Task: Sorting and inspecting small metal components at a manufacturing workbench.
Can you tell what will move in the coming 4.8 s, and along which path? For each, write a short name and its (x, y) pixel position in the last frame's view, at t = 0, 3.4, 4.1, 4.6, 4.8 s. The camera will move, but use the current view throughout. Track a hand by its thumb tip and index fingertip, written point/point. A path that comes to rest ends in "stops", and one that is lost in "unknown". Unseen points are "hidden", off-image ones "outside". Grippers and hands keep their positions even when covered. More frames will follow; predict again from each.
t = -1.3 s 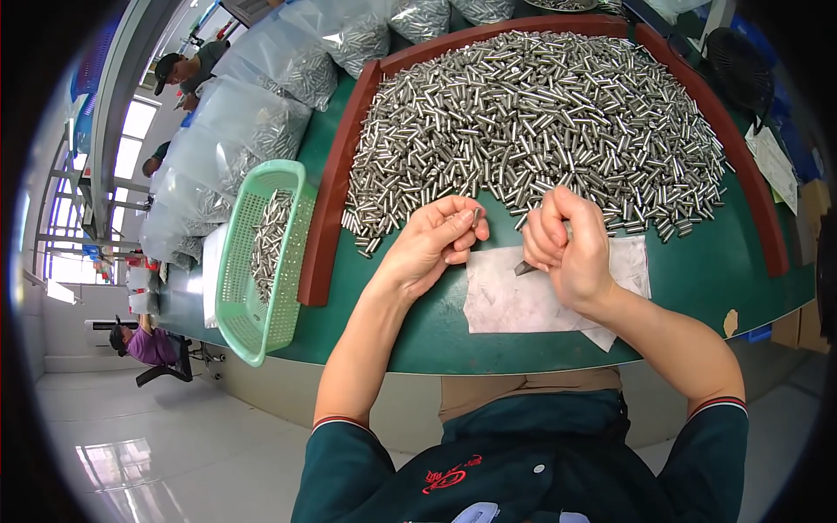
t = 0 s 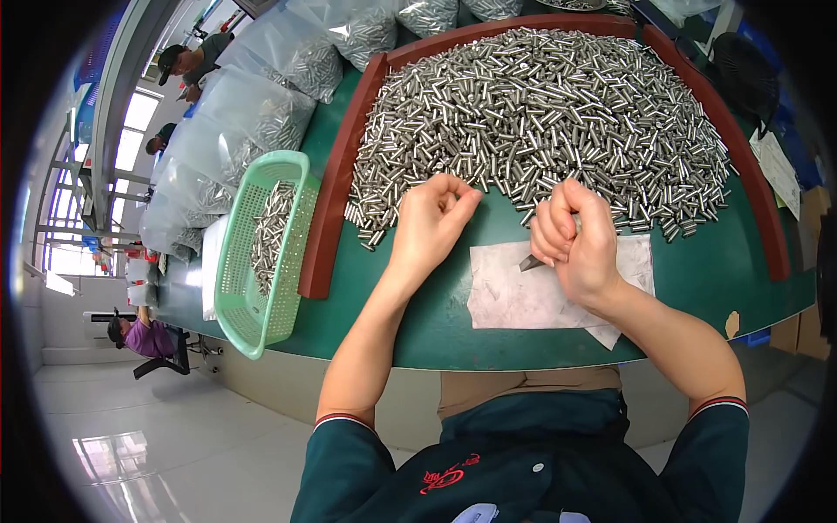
left hand: (469, 197)/(462, 198) (513, 272)/(501, 268) stops
right hand: (565, 182)/(572, 231) (583, 186)/(590, 233) (581, 179)/(586, 234) (579, 180)/(584, 234) (577, 186)/(581, 239)

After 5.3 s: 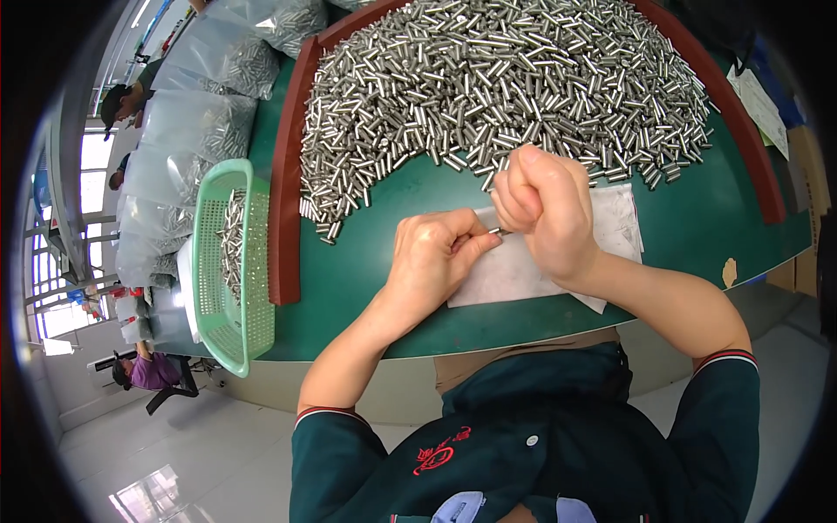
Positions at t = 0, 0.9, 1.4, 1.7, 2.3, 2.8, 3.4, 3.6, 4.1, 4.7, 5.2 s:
gray metal scraping tool: (506, 230) (509, 230) (505, 230) (508, 230) (513, 233) (509, 227) (508, 231) (508, 233) (508, 236) (559, 214) (515, 260)
small steel pin: (493, 231) (416, 210) hidden hidden hidden hidden hidden hidden hidden hidden hidden
left hand: (489, 241)/(472, 241) (408, 175)/(435, 180) (218, 224)/(212, 222) (413, 177)/(410, 171) (426, 164)/(421, 156) (379, 151)/(379, 154) outside outside (399, 12)/(392, 1) (424, 174)/(427, 166) (452, 183)/(455, 169)
right hand: (525, 151)/(537, 211) (537, 135)/(551, 195) (533, 140)/(548, 195) (536, 137)/(552, 195) (540, 136)/(553, 197) (526, 141)/(544, 196) (511, 185)/(520, 232) (512, 191)/(519, 236) (533, 153)/(544, 213) (568, 98)/(594, 163) (549, 207)/(569, 249)

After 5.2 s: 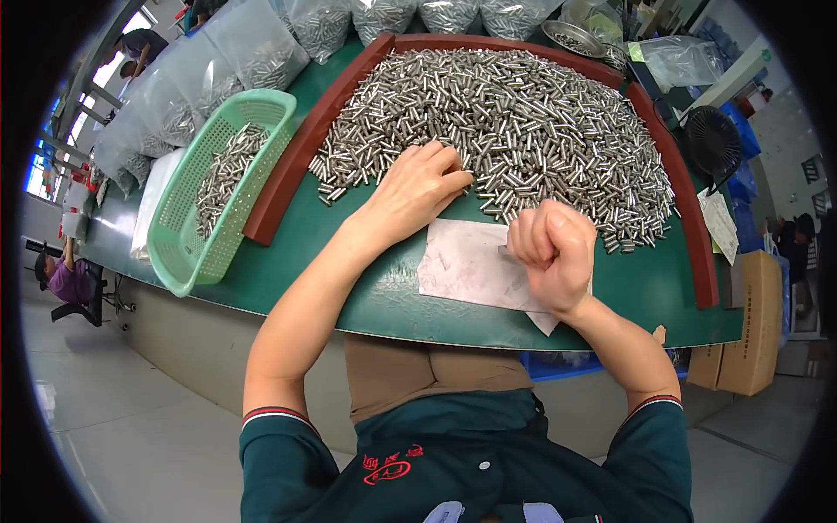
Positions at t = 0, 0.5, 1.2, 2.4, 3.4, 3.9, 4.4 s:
gray metal scraping tool: (505, 250) hidden hidden hidden (518, 238) (510, 247) (507, 245)
small bunch of steel pins: hidden hidden hidden (475, 247) (475, 243) (460, 201) (462, 192)
left hand: (455, 193)/(463, 183) (452, 189)/(460, 176) (450, 192)/(460, 184) (459, 250)/(464, 242) (463, 248)/(468, 241) (460, 206)/(469, 201) (461, 198)/(469, 195)
right hand: (545, 214)/(547, 255) (511, 242)/(522, 272) (503, 231)/(509, 256) (562, 149)/(561, 199) (551, 183)/(546, 226) (542, 190)/(540, 234) (540, 186)/(539, 227)

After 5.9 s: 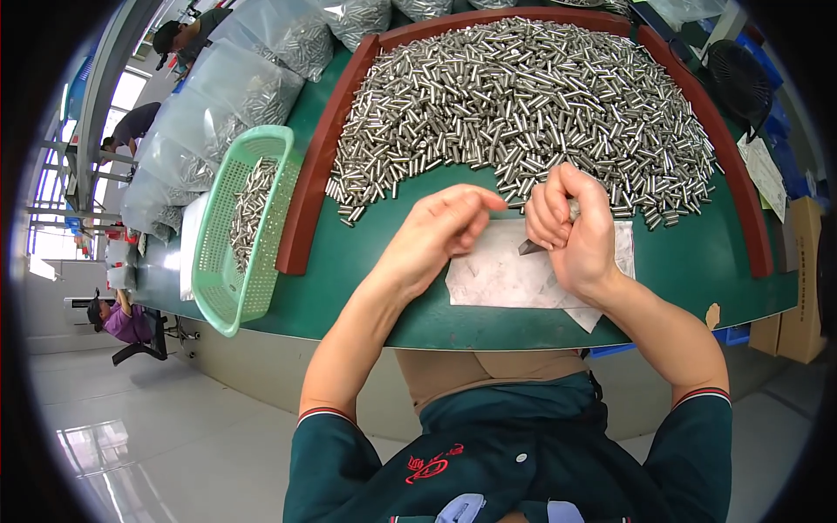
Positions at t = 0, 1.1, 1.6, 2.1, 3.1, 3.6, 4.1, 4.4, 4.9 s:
small bunch of steel pins: hidden (499, 251) (503, 251) (502, 242) (478, 187) (468, 176) (466, 172) (488, 240) (492, 247)
left hand: (478, 202)/(496, 209) (488, 254)/(481, 250) (489, 256)/(481, 255) (488, 249)/(479, 247) (475, 192)/(466, 188) (466, 185)/(466, 174) (464, 178)/(462, 169) (479, 242)/(476, 237) (487, 258)/(477, 245)
right hand: (558, 170)/(564, 216) (560, 174)/(566, 220) (556, 180)/(559, 231) (550, 188)/(558, 234) (556, 176)/(562, 224) (552, 174)/(559, 220) unknown

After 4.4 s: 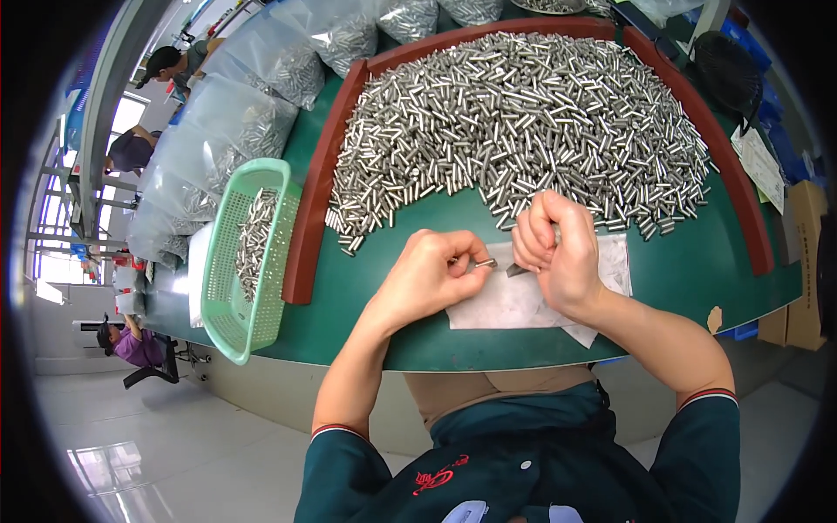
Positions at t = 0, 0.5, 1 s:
left hand: (475, 267)/(472, 262) (484, 282)/(475, 270) (482, 281)/(472, 269)

